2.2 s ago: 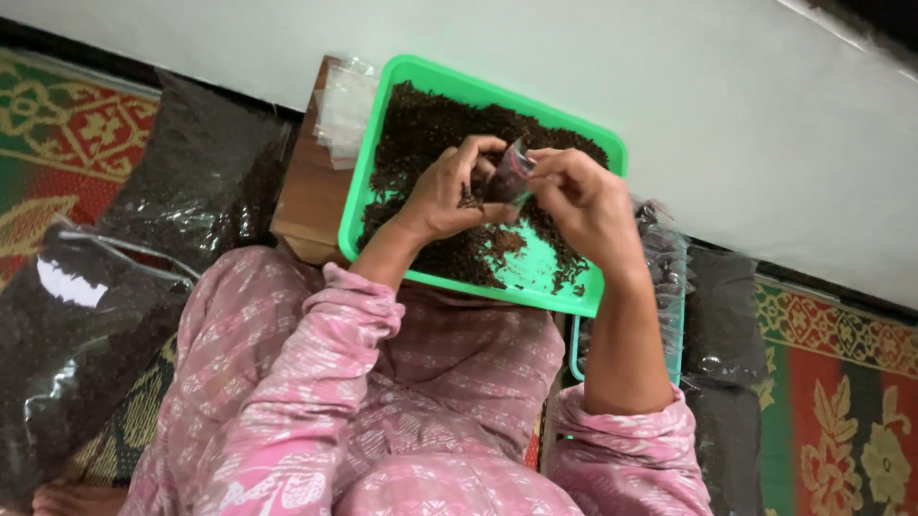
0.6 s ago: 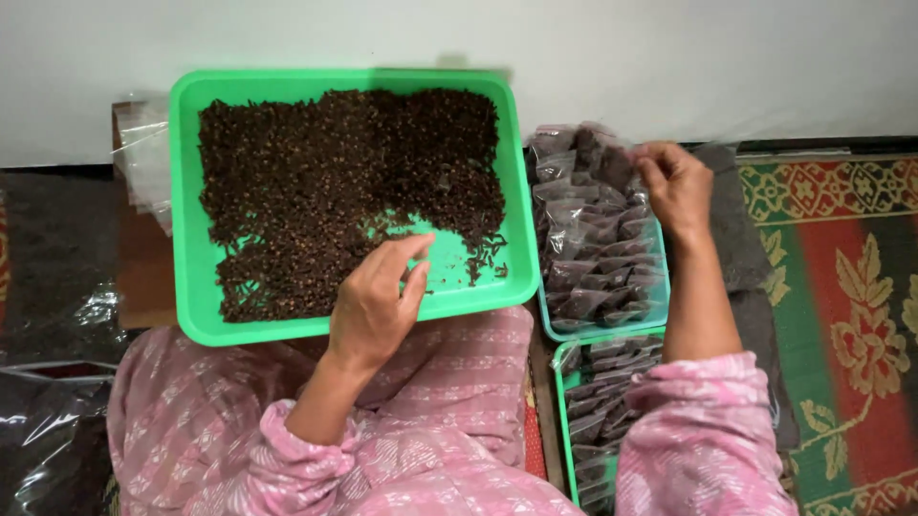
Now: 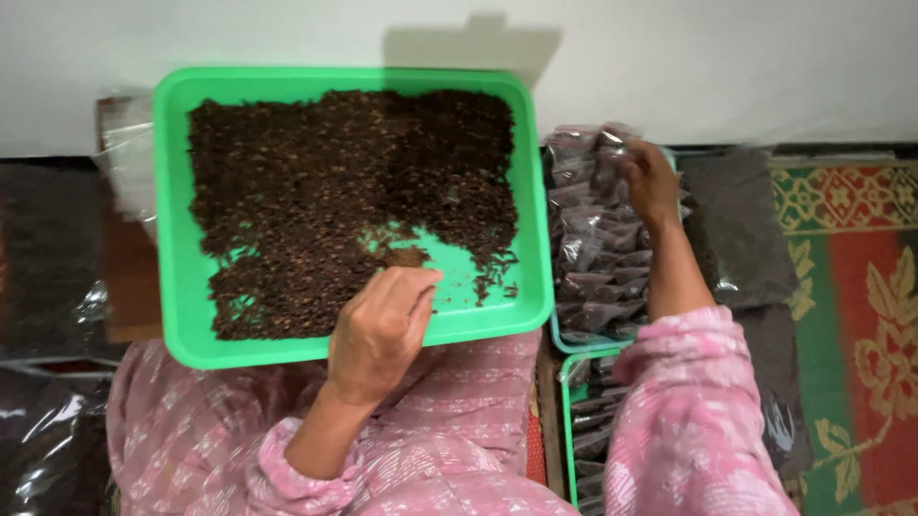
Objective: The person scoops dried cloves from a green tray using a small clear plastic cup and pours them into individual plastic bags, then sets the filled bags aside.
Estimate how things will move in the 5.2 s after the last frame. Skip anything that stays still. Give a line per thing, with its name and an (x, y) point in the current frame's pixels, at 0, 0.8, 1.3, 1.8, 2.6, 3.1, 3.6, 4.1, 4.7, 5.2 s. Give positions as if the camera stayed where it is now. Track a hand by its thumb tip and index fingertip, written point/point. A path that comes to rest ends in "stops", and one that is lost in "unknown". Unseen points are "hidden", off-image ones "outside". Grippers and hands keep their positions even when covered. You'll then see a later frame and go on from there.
small clear zip bag: hidden hidden hidden hidden (13, 137) (225, 185) (245, 210) stops
empty clear zip bag: hidden hidden hidden hidden outside (169, 195) (212, 226) (107, 354) (8, 257) (146, 164)
left hand: (432, 288)/(440, 276) (290, 363)/(286, 351) (176, 257)/(152, 235) (152, 224)/(141, 235) outside (138, 208)/(144, 228) (171, 221)/(184, 217) (87, 312)/(39, 377) outside (125, 211)/(143, 189)
right hand: (631, 165)/(632, 145) (306, 325)/(256, 278) (344, 323)/(318, 301) (353, 325)/(332, 313) (357, 329)/(340, 319) (357, 322)/(337, 314) (356, 322)/(337, 316) (361, 297)/(345, 285) (339, 318)/(324, 309) (327, 311)/(302, 305)

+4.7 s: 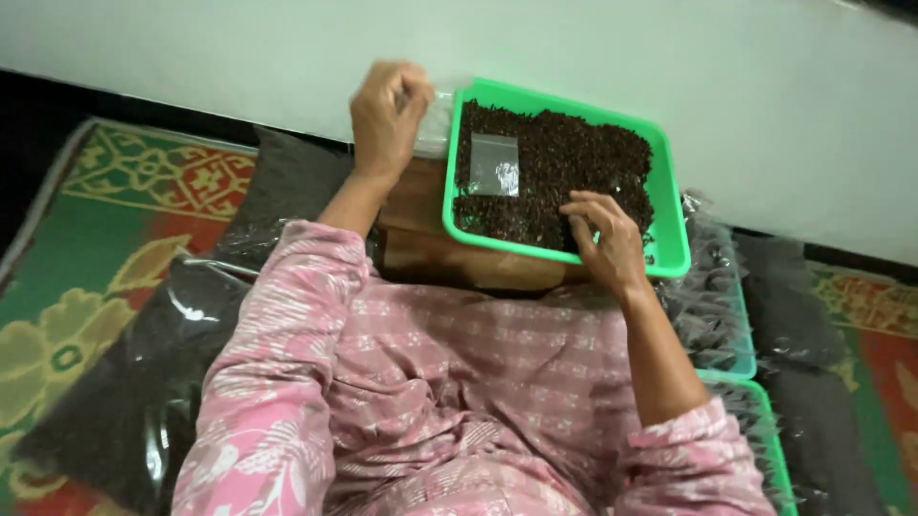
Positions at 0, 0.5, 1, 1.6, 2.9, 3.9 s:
small clear zip bag: (495, 165) (495, 165) (497, 152) (555, 172) (538, 207) (536, 211)
empty clear zip bag: (440, 112) (425, 127) (420, 133) stops
left hand: (423, 81)/(425, 96) (398, 153)/(414, 143) (524, 185)/(498, 148) (555, 157)/(558, 159) (553, 201)/(533, 198) (556, 203)/(533, 200)
right hand: (576, 217)/(563, 212) (572, 207)/(562, 197) (580, 207)/(575, 194) (589, 195)/(586, 177) (562, 198)/(564, 176) (553, 206)/(562, 172)

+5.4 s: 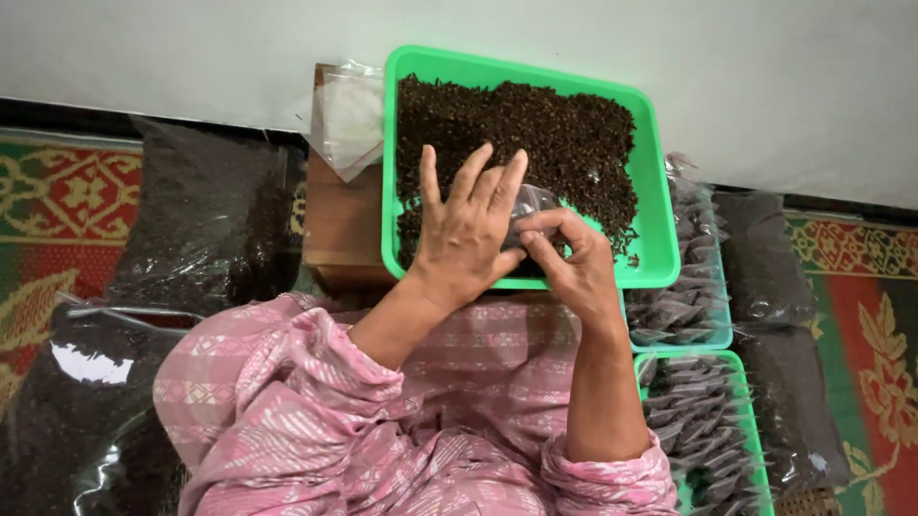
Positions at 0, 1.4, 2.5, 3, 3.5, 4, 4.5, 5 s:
small clear zip bag: (528, 215) (521, 223) (522, 231) (523, 198) (509, 214) (509, 234) (506, 219) (498, 197)
left hand: (514, 253)/(524, 154) (524, 254)/(523, 182) (508, 242)/(504, 220) (468, 200)/(458, 145) (482, 205)/(490, 166) (526, 267)/(526, 159) (523, 243)/(521, 182) (514, 224)/(505, 159)
right hand: (521, 235)/(518, 220) (507, 249)/(511, 200) (535, 230)/(528, 213) (567, 222)/(570, 184) (548, 225)/(545, 196) (517, 222)/(499, 205) (526, 218)/(521, 220) (541, 262)/(556, 198)

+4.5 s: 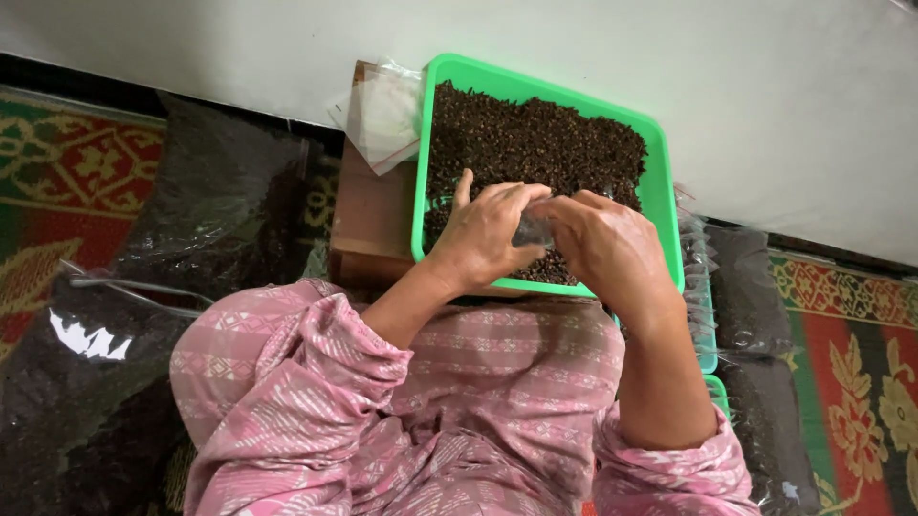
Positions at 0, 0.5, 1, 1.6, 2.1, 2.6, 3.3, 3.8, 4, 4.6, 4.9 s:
small clear zip bag: (532, 225) (525, 204) stops
left hand: (545, 250)/(547, 192) (537, 231)/(536, 169) (533, 233)/(530, 173) (530, 228)/(526, 170) (529, 233)/(523, 175) (529, 233)/(524, 170) (525, 230)/(520, 173) (527, 236)/(525, 182) (530, 233)/(525, 178) (526, 226)/(523, 175) (525, 227)/(515, 176)
right hand: (555, 225)/(549, 227) (557, 271)/(574, 212) (540, 242)/(550, 220) (543, 203)/(537, 183) (591, 282)/(593, 226) (523, 248)/(528, 213) (546, 195)/(532, 168) (546, 264)/(561, 200) (504, 254)/(510, 204) (547, 203)/(545, 179) (577, 215)/(573, 172)

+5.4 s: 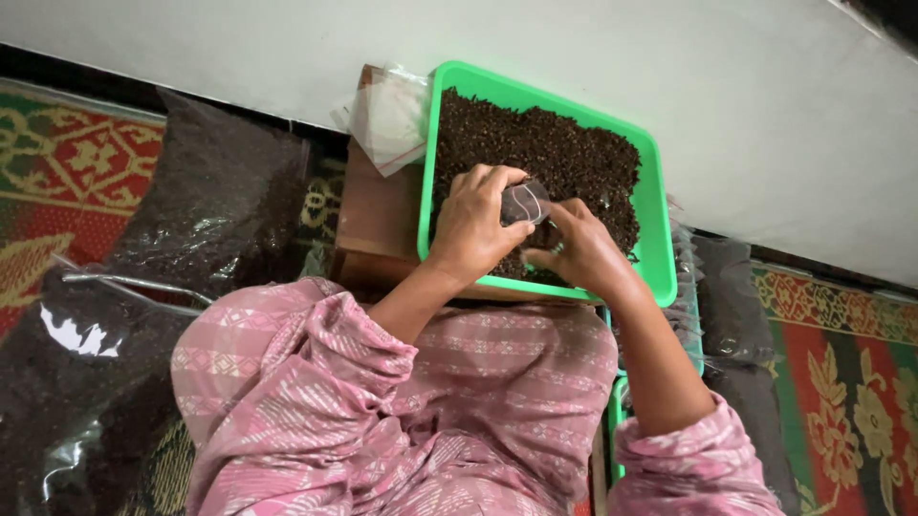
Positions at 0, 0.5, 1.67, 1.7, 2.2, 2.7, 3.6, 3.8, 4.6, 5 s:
right hand: (524, 264)/(532, 204) (573, 206)/(568, 180) (537, 240)/(543, 218) (543, 240)/(546, 218) (550, 203)/(543, 169) (562, 268)/(565, 226) (562, 216)/(565, 198) (536, 198)/(537, 180) (566, 275)/(567, 227) (526, 244)/(529, 229)

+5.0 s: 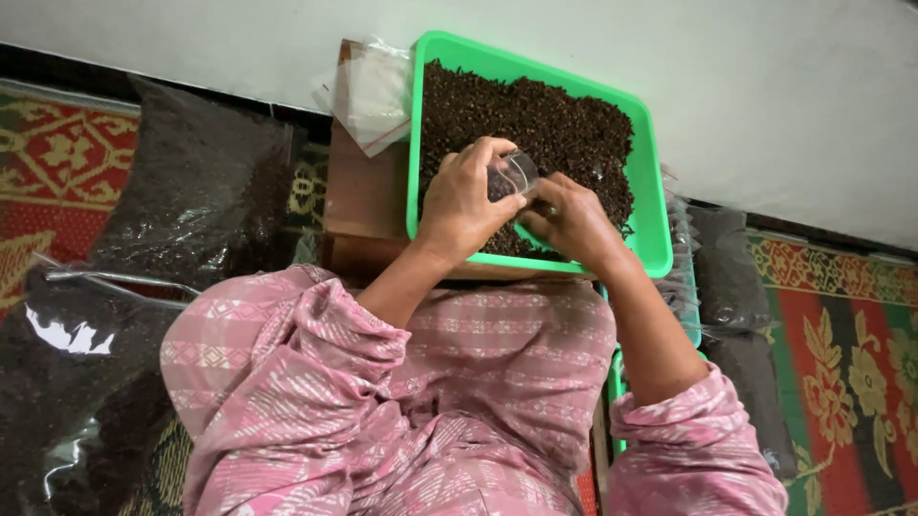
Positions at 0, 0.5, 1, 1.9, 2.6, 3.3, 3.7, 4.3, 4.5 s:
small clear zip bag: (511, 176) (507, 176) (508, 175) (511, 176) (512, 175) (512, 176) (513, 175) (536, 181) (535, 177)
left hand: (520, 203)/(511, 148) (520, 205)/(511, 153) (518, 197)/(508, 146) (520, 203)/(509, 152) (521, 201)/(512, 148) (520, 199)/(511, 144) (519, 203)/(511, 139) (539, 223)/(535, 151) (544, 220)/(544, 184)
right hand: (520, 220)/(523, 204) (528, 170)/(522, 145) (509, 235)/(513, 205) (551, 190)/(546, 176) (595, 254)/(598, 225) (552, 194)/(551, 179) (554, 179)/(538, 160) (568, 169)/(572, 171) (564, 186)/(563, 164)

